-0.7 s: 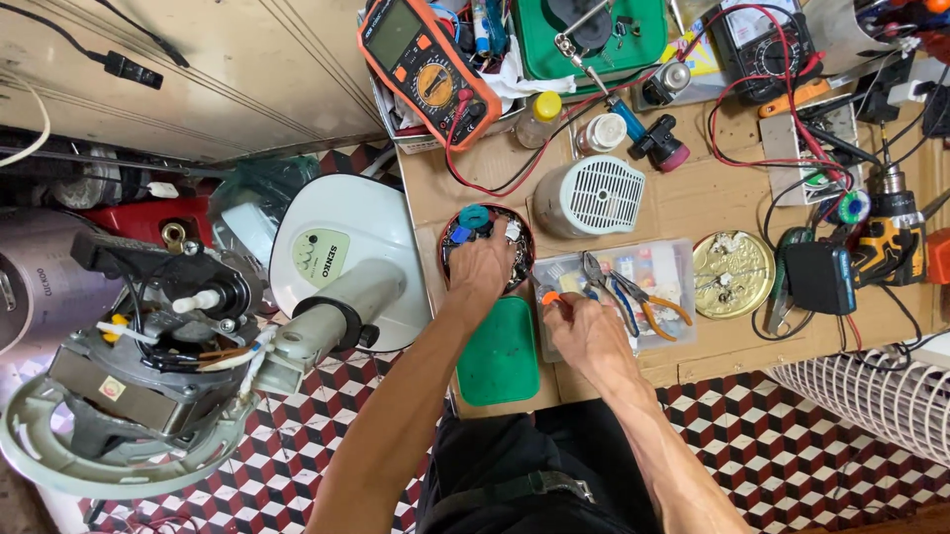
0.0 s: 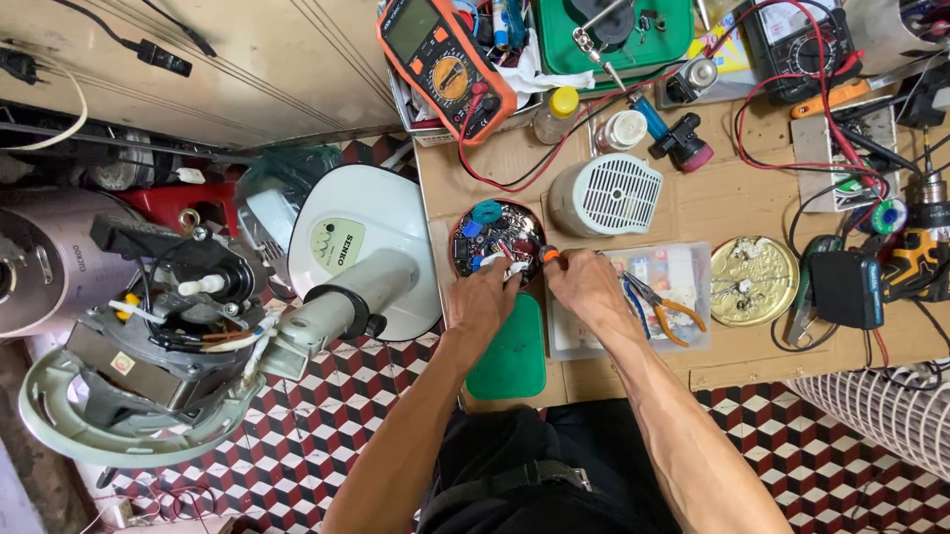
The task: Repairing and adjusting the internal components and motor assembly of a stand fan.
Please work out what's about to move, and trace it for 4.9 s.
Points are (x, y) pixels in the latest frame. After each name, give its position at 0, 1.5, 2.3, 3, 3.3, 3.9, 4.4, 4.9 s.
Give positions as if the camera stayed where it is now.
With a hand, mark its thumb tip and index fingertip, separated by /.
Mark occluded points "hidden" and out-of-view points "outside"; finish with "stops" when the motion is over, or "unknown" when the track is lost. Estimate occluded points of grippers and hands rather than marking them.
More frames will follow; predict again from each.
orange-handled screwdriver: (552, 257) (547, 243) (544, 248) (556, 249) (561, 257) (558, 257) (542, 236) (531, 247)
teal plastic disc: (487, 212) (487, 212) (513, 222) (504, 213) (502, 214) (502, 214) (512, 223) (516, 220)
left hand: (517, 275)/(507, 262) (516, 271)/(499, 249) (509, 261)/(497, 247) (492, 236)/(492, 228) (486, 238)/(496, 231) (499, 253)/(496, 250) (468, 263)/(476, 258) (461, 265)/(476, 245)
right hand: (546, 257)/(559, 270) (546, 253)/(556, 250) (541, 256)/(553, 254) (555, 258)/(557, 254) (559, 264)/(562, 260) (555, 266)/(557, 263) (541, 248)/(552, 242) (532, 259)/(542, 250)

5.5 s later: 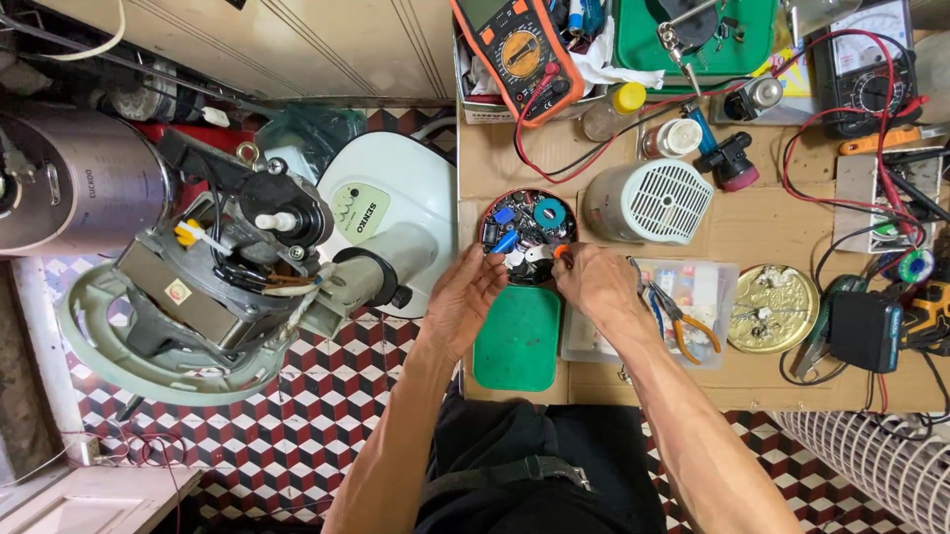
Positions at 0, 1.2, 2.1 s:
orange-handled screwdriver: (563, 254) (576, 257) (551, 226)
left hand: (472, 254)/(483, 249) (517, 232)/(506, 225) (513, 256)/(503, 252)
right hand: (558, 264)/(572, 263) (575, 268)/(583, 265) (547, 237)/(555, 230)

